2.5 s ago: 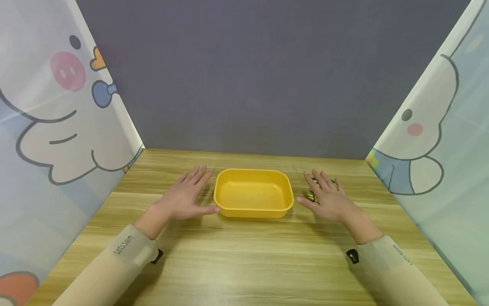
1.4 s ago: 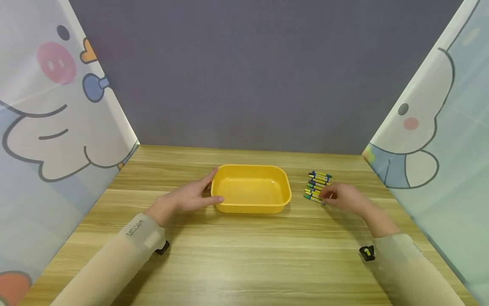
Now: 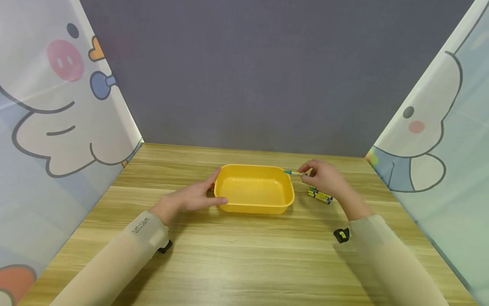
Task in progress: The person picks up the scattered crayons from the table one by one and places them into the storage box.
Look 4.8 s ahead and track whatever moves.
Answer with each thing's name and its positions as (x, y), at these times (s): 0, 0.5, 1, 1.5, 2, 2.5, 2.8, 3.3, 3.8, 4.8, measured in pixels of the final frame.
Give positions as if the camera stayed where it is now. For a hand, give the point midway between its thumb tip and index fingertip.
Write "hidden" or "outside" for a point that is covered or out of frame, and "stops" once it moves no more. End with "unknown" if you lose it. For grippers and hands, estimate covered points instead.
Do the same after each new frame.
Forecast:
green crayon: (295, 173) (253, 172) (235, 178) (234, 185) stops
right hand: (302, 177) (257, 175) (238, 180) (237, 187) (236, 184) (236, 182) (239, 175) (284, 168) (317, 193) (326, 209)

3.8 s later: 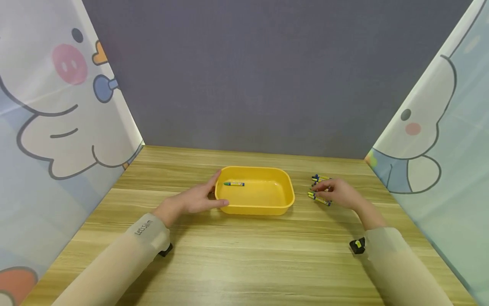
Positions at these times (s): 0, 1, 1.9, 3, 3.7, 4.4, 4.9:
light yellow-green crayon: (319, 200) (319, 204) (292, 180) (232, 181) (234, 187) stops
right hand: (317, 194) (326, 209) (299, 184) (234, 183) (235, 189) (235, 190) (242, 177)

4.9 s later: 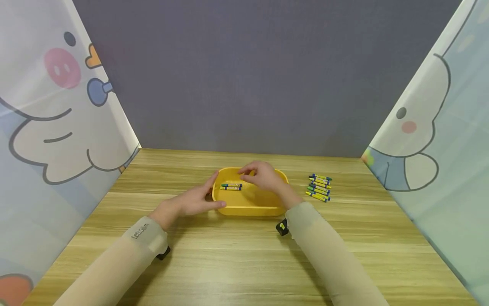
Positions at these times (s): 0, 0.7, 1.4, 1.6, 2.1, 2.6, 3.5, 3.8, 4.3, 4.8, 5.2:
yellow crayon: (320, 184) (320, 184) (321, 185) (320, 182) (298, 171) (262, 177) (230, 191) stops
right hand: (238, 177) (320, 181) (327, 187) (326, 184) (303, 173) (267, 179) (231, 192) (229, 193) (229, 193) (245, 172) (300, 172)

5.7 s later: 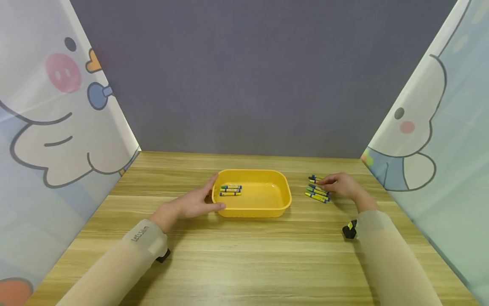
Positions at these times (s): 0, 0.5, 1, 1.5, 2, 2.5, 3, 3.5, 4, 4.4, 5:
dark blue crayon: (319, 189) (324, 190) (319, 182) (287, 169) (244, 180) (231, 189) (230, 196) stops
right hand: (324, 188) (332, 191) (327, 184) (293, 172) (248, 181) (232, 190) (231, 198) (230, 199) (246, 183) (293, 177) (323, 193)

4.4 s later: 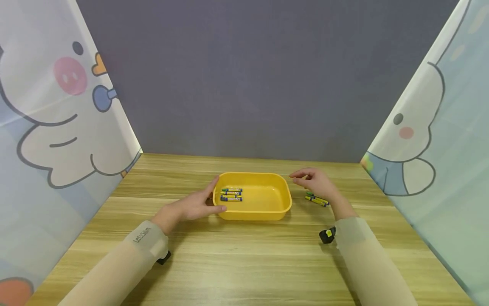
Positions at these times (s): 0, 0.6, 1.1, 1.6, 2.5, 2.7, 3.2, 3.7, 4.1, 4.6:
bright green crayon: (316, 196) (316, 196) (320, 194) (306, 182) (259, 186) (247, 189) (231, 196) (231, 202) stops
right hand: (294, 181) (323, 197) (327, 199) (312, 184) (264, 189) (252, 192) (232, 198) (232, 205) (232, 205) (245, 184)

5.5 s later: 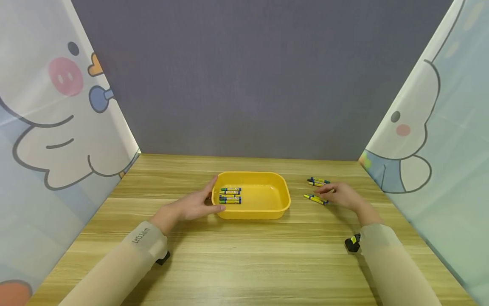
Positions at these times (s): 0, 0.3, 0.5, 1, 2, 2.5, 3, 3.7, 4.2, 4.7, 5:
teal crayon: (318, 198) (318, 198) (322, 198) (326, 196) (263, 178) (237, 192) (230, 203) stops
right hand: (319, 196) (325, 200) (329, 200) (328, 197) (267, 182) (239, 195) (231, 206) (230, 204) (231, 200) (271, 183) (300, 188)

